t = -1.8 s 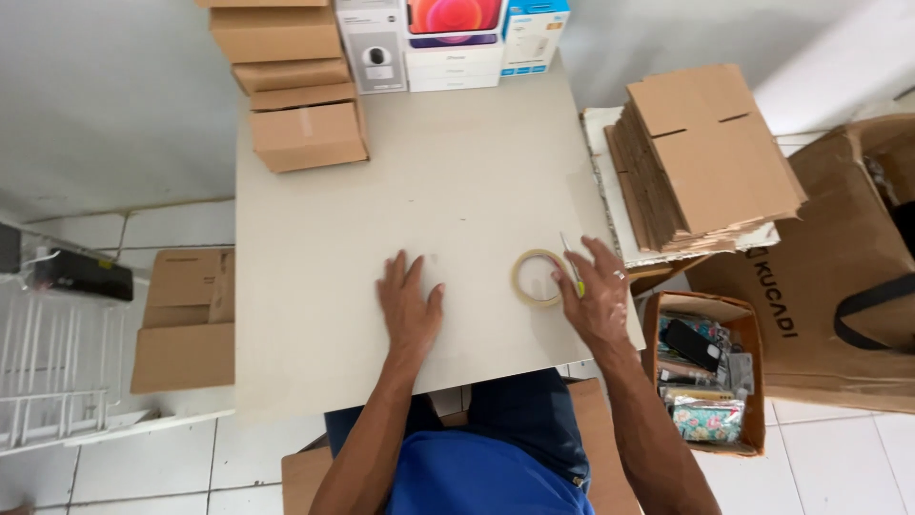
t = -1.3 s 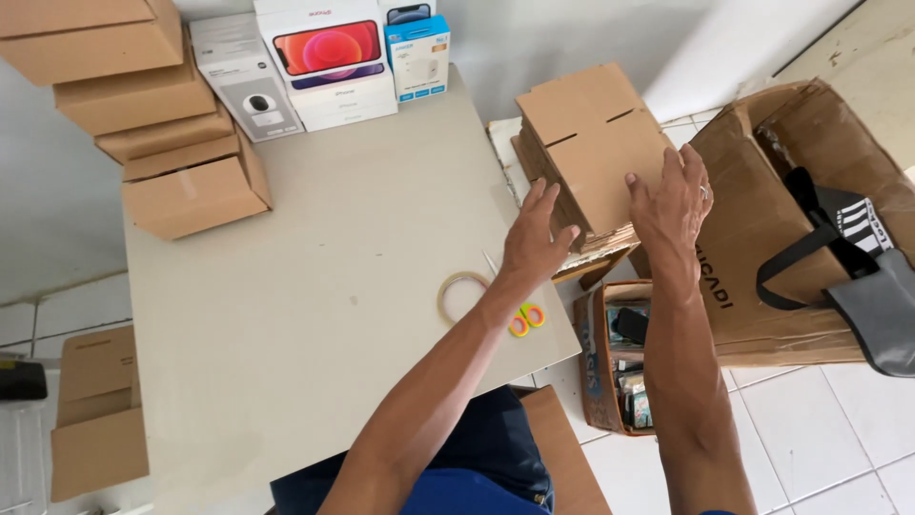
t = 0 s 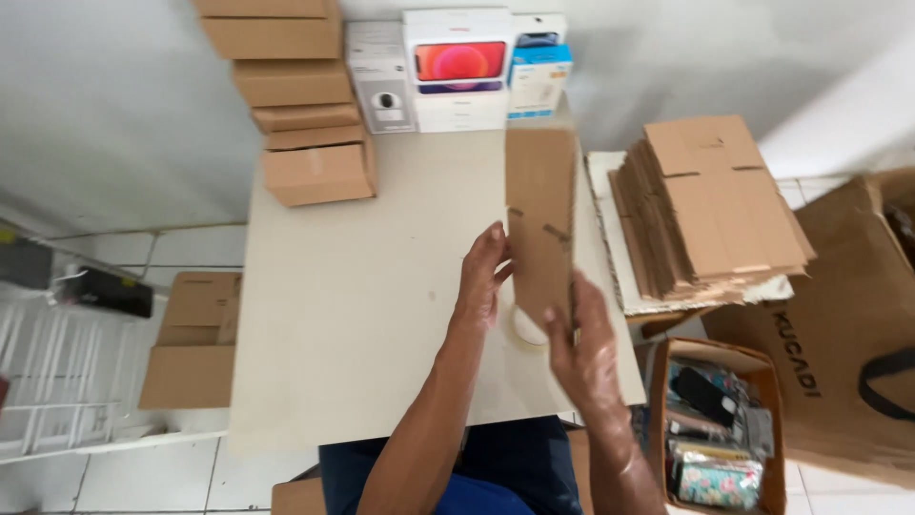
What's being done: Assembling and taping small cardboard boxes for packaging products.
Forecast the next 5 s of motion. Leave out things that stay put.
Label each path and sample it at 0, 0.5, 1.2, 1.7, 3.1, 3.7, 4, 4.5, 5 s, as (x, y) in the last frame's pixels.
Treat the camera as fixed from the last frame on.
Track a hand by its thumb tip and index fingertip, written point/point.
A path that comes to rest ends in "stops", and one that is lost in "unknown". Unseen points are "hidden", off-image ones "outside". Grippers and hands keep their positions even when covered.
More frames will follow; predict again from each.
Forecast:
small brown cardboard box: (542, 226) (414, 321) (416, 320) (425, 326) (416, 352) (433, 303) (447, 298) (410, 320) (387, 344)
left hand: (502, 221)/(503, 217) (424, 281)/(430, 286) (400, 278)/(407, 294) (366, 287)/(383, 289) (347, 333)/(370, 317) (389, 371)/(405, 341) (406, 368)/(415, 352) (401, 352)/(395, 304) (373, 374)/(360, 301)
right hand: (550, 309)/(576, 268) (428, 343)/(429, 304) (406, 355)/(410, 309) (473, 334)/(462, 305) (486, 311)/(479, 312) (523, 291)/(514, 281) (514, 299)/(507, 281) (498, 313)/(500, 297) (455, 347)/(476, 295)

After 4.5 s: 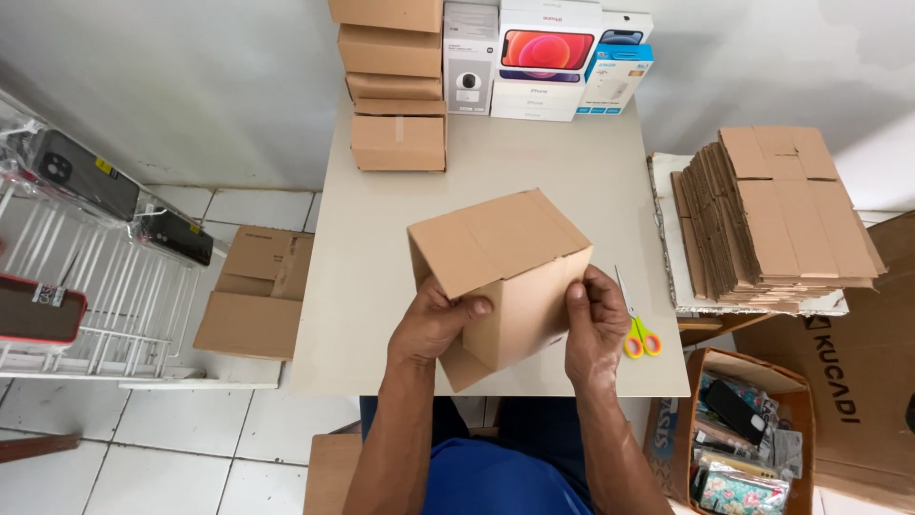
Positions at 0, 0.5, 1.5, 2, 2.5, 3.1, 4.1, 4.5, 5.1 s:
small brown cardboard box: (500, 279) (478, 298) (507, 268) (532, 263) (526, 260) (522, 295) (512, 258) (536, 257) (530, 254)
left hand: (494, 305)/(494, 260) (466, 321)/(460, 254) (479, 283)/(490, 282) (476, 329)/(484, 327) (492, 315)/(496, 300) (479, 322)/(485, 311) (472, 308)/(476, 298) (484, 332)/(492, 305) (487, 305)/(490, 295)
right hand: (582, 286)/(585, 272) (540, 311)/(564, 266) (557, 297)/(555, 287) (565, 297)/(559, 289) (572, 306)/(571, 302) (550, 329)/(549, 322) (548, 310)/(545, 303) (612, 313)/(577, 293) (567, 302)/(550, 301)

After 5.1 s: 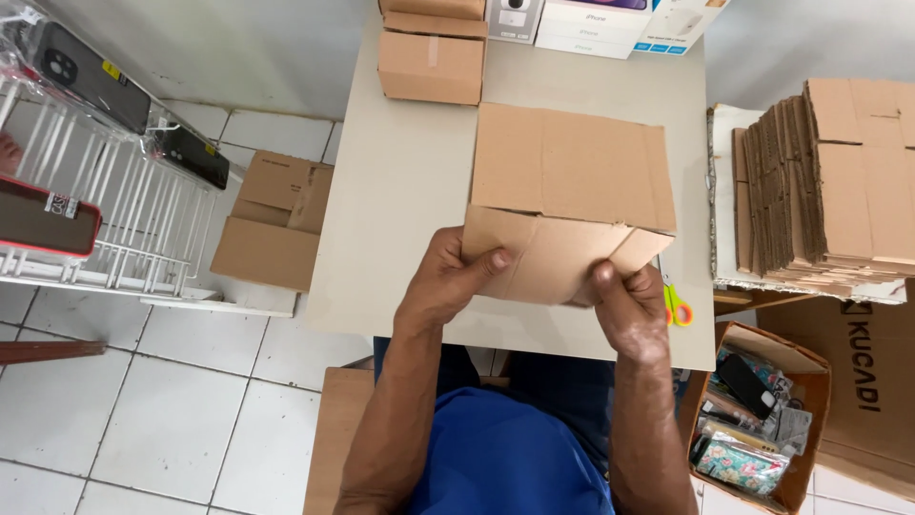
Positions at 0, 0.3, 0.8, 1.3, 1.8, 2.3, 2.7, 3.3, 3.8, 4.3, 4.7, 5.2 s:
small brown cardboard box: (569, 203) (571, 203) (547, 235) (536, 292) (529, 277) (525, 264) (516, 236) (523, 257) (617, 243) (613, 238) (570, 241) (540, 237)
left hand: (516, 256)/(520, 245) (514, 258)/(523, 241) (517, 267)/(517, 203) (517, 314)/(522, 216) (525, 302)/(516, 209) (492, 321)/(491, 240) (501, 289)/(499, 232) (534, 274)/(528, 217) (554, 241)/(510, 194) (569, 254)/(562, 224) (575, 241)/(554, 195) (496, 206)/(510, 194)
right hand: (601, 260)/(583, 258) (611, 276)/(594, 262) (587, 272)/(578, 248) (627, 277)/(608, 269) (615, 260)/(600, 248) (606, 284)/(594, 270) (603, 257)/(623, 225) (544, 277)/(536, 258) (572, 240)/(578, 249) (574, 252)/(581, 214) (591, 235)/(572, 220) (609, 297)/(572, 257)

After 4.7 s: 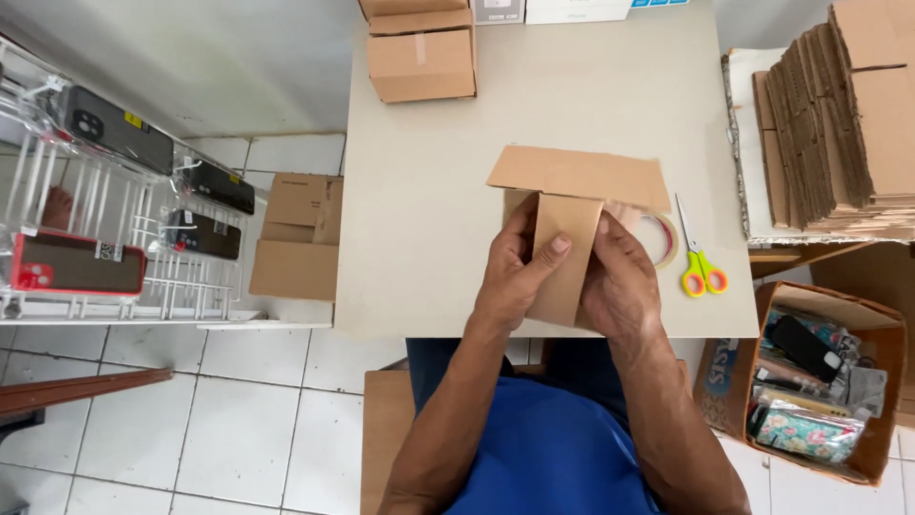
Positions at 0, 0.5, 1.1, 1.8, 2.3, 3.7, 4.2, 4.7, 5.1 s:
small brown cardboard box: (575, 229) (543, 229) (554, 228) (577, 226) (549, 227) (558, 265) (541, 266) (570, 276) (563, 275)
left hand: (575, 230)/(552, 183) (491, 204)/(508, 188) (451, 262)/(508, 220) (562, 293)/(534, 229) (508, 245)/(488, 219) (501, 303)/(491, 242) (472, 282)/(475, 232) (526, 320)/(514, 248) (515, 311)/(483, 230)
right hand: (597, 219)/(576, 207) (613, 286)/(575, 246) (628, 234)/(622, 234) (575, 260)/(576, 243) (542, 303)/(561, 277) (661, 345)/(636, 212) (578, 335)/(593, 240) (595, 293)/(629, 232) (616, 316)/(632, 307)

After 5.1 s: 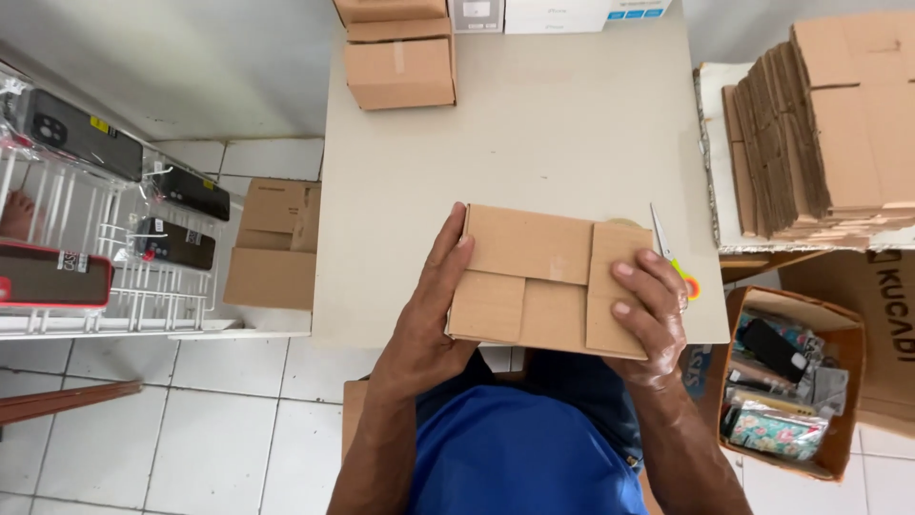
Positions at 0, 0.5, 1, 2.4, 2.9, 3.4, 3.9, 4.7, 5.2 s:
small brown cardboard box: (550, 280) (529, 239) (523, 239) (496, 229) (527, 236) (529, 254) (529, 249) (523, 259) (521, 238)
left hand: (504, 316)/(473, 236) (491, 270)/(454, 212) (451, 253)/(459, 229) (478, 262)/(475, 241) (508, 295)/(498, 253) (525, 316)/(536, 296) (520, 281)/(494, 251) (471, 254)/(482, 203) (490, 214)/(474, 186)
right hand: (602, 320)/(617, 310) (595, 247)/(584, 219) (565, 241)/(561, 228) (524, 263)/(565, 198) (576, 226)/(580, 207) (511, 247)/(562, 197) (569, 218)/(574, 193) (574, 237)/(551, 241) (537, 233)/(576, 187)

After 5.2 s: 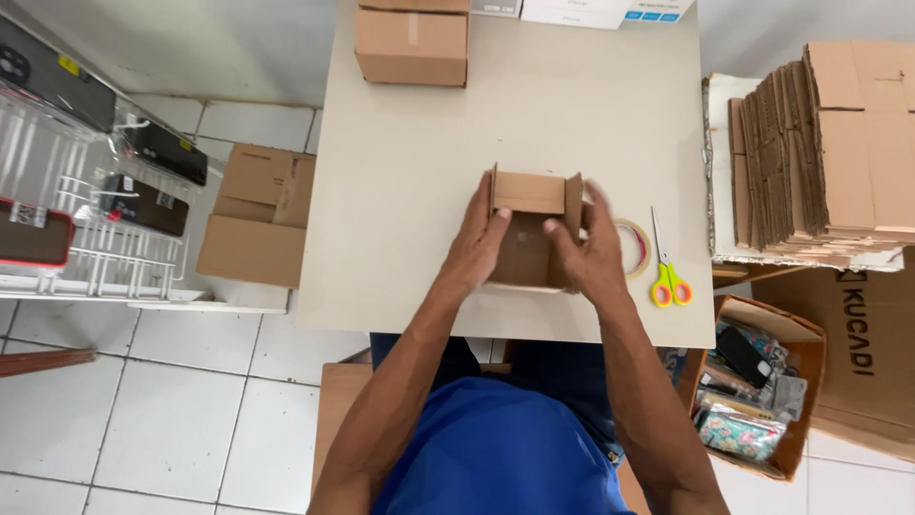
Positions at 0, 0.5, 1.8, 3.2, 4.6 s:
small brown cardboard box: (533, 229) (516, 222) (523, 218) (495, 277) (493, 278)
left hand: (508, 202)/(489, 171) (481, 208)/(474, 184) (512, 186)/(495, 156) (437, 288)/(512, 238) (443, 267)/(484, 259)
right hand: (550, 226)/(592, 182) (553, 268)/(560, 220) (506, 268)/(532, 220) (547, 305)/(541, 273) (473, 393)/(484, 333)

